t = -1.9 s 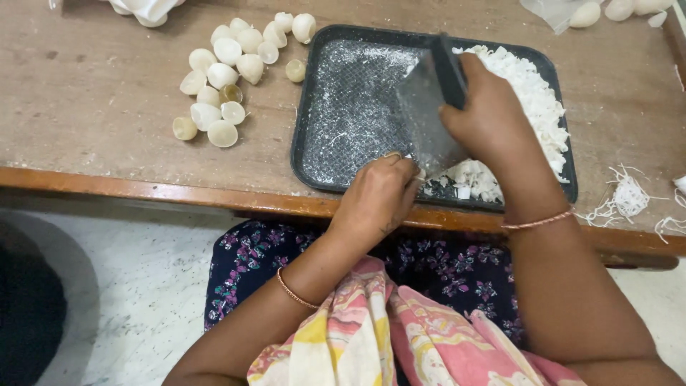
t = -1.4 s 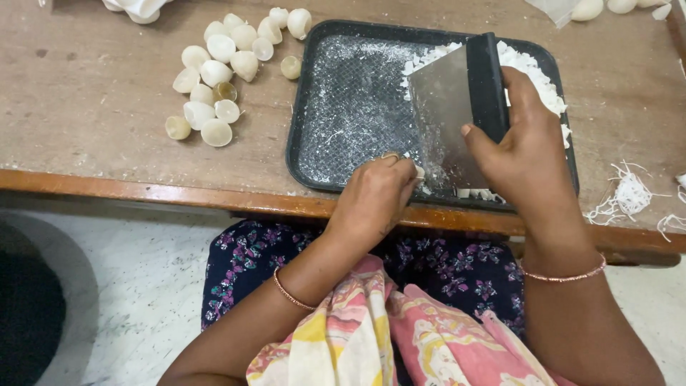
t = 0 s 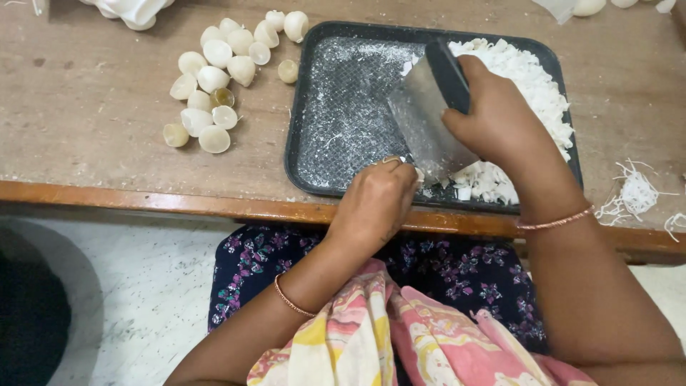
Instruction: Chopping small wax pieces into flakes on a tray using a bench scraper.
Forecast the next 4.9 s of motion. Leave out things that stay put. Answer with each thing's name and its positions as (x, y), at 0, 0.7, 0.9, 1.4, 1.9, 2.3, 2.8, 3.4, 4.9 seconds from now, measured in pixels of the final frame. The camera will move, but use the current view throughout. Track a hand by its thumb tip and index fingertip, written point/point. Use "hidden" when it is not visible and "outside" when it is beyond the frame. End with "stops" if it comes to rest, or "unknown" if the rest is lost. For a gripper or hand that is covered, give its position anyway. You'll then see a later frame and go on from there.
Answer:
steel bench scraper with black handle: (432, 112) (452, 113) (454, 111) (449, 118) (450, 119) (448, 121) (448, 119) (419, 102) (404, 102)
small white wax piece: (418, 175) (421, 174) (422, 172) (422, 173) (421, 173) (421, 174) (423, 174) (420, 175) (405, 164)
right hand: (449, 115)/(459, 68) (463, 140)/(486, 79) (464, 137)/(483, 79) (463, 143)/(484, 82) (462, 144)/(485, 86) (461, 147)/(482, 87) (462, 145)/(481, 84) (438, 133)/(447, 72) (425, 129)/(434, 78)

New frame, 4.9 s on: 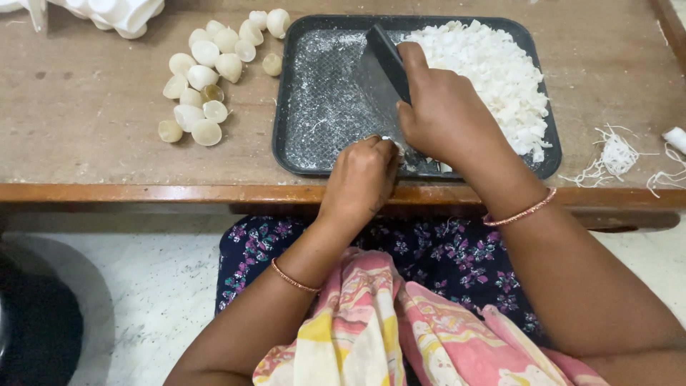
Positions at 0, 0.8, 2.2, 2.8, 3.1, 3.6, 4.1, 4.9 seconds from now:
steel bench scraper with black handle: (384, 81) (353, 93) (419, 69) (448, 73) (394, 94) (431, 64) (404, 72) (376, 82)
small white wax piece: (390, 143) hidden (405, 148) (380, 132) (345, 102) (396, 147) (399, 149) (403, 151)
left hand: (394, 154)/(390, 158) (396, 161)/(389, 155) (405, 155)/(398, 145) (380, 133)/(374, 130) (344, 103)/(338, 97) (396, 148)/(390, 142) (400, 155)/(392, 149) (397, 154)/(392, 149)
right hand: (406, 106)/(410, 55) (386, 120)/(366, 70) (433, 96)/(441, 51) (461, 87)/(477, 45) (403, 114)/(399, 81) (446, 77)/(455, 28) (419, 98)/(424, 49) (402, 109)/(401, 58)

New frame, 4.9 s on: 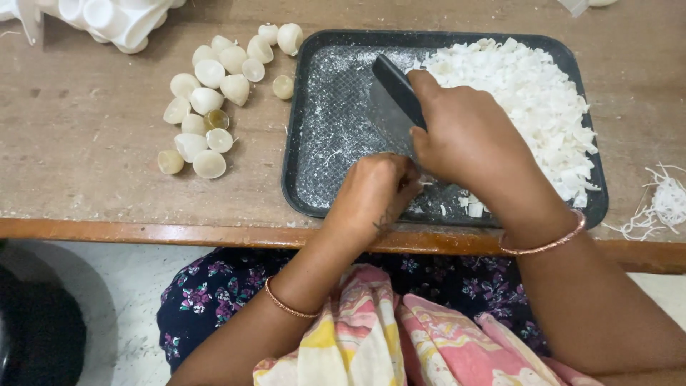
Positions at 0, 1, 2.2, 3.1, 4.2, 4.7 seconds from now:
steel bench scraper with black handle: (396, 104) (416, 106) (433, 117) (436, 125) (397, 118) (426, 115)
right hand: (423, 135)/(424, 77) (435, 132)/(441, 77) (457, 140)/(464, 93) (454, 145)/(454, 107) (421, 156)/(422, 93) (449, 150)/(455, 84)

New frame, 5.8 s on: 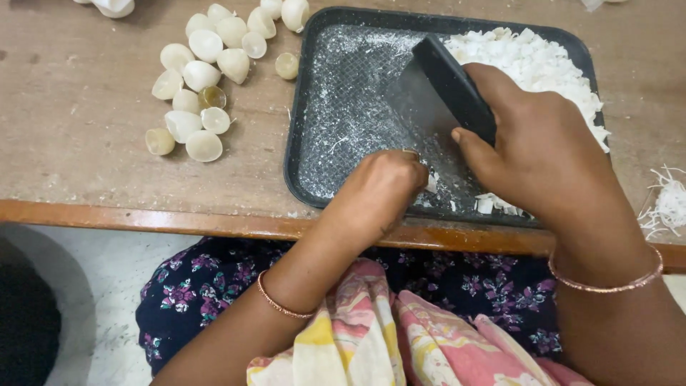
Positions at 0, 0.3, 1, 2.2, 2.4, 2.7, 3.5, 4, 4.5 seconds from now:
steel bench scraper with black handle: (438, 105) (428, 111) (447, 99) (447, 99) (450, 97) (441, 104) (443, 102) (436, 102) (416, 97)
left hand: (407, 185)/(413, 187) (406, 183)/(412, 184) (425, 188)/(419, 181) stops
right hand: (462, 136)/(468, 71) (452, 145)/(452, 87) (460, 136)/(474, 70) (462, 138)/(476, 72) (466, 134)/(480, 65) (460, 139)/(471, 74) (465, 136)/(475, 72) (456, 135)/(468, 70) (439, 127)/(447, 72)

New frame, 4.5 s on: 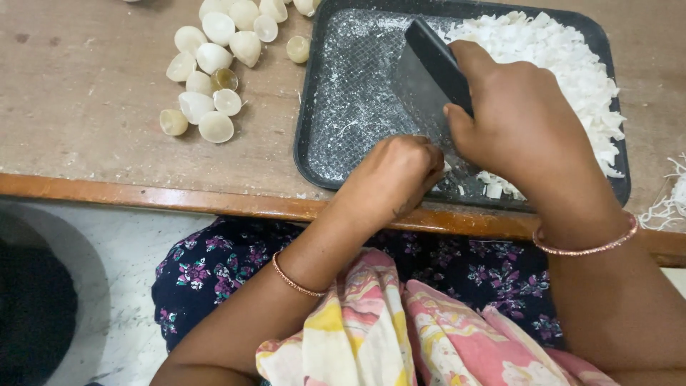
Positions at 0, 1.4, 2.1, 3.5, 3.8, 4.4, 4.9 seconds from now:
steel bench scraper with black handle: (430, 81) (459, 80) (444, 84) (453, 93) (445, 83) (447, 93) (422, 91)
left hand: (438, 172)/(429, 173) (425, 171)/(428, 173) (425, 171)/(429, 172) (419, 174)/(427, 174) (420, 174)/(426, 175) (416, 177)/(425, 176) (415, 182)/(428, 181)
right hand: (453, 111)/(462, 56) (474, 116)/(487, 50) (464, 110)/(472, 57) (471, 121)/(479, 63) (463, 119)/(473, 53) (465, 129)/(471, 71) (447, 127)/(447, 63)

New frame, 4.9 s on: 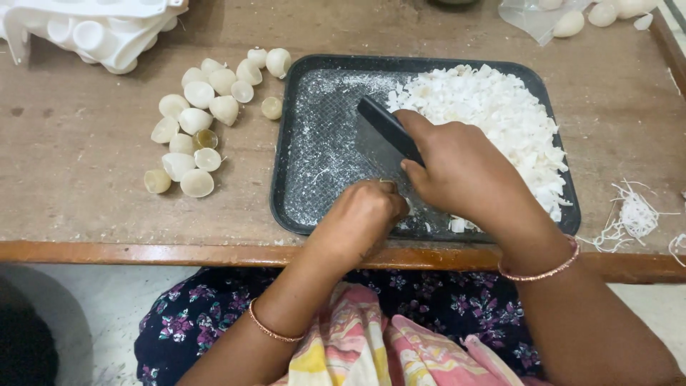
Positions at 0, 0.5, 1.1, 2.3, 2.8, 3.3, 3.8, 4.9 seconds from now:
steel bench scraper with black handle: (384, 137) (425, 127) (397, 132) (418, 147) (419, 141) (411, 128) (404, 133) (395, 130)
left hand: (386, 218)/(399, 217) (403, 207)/(403, 194) (390, 208)/(396, 204) (408, 208)/(395, 193) (404, 210)/(396, 200) (389, 208)/(400, 206) (396, 206)/(401, 203) (405, 207)/(402, 206)
right hand: (409, 168)/(403, 112) (437, 150)/(442, 94) (418, 162)/(420, 111) (431, 163)/(426, 123) (430, 154)/(432, 114) (425, 156)/(427, 111) (420, 158)/(419, 112) (418, 160)/(423, 106)

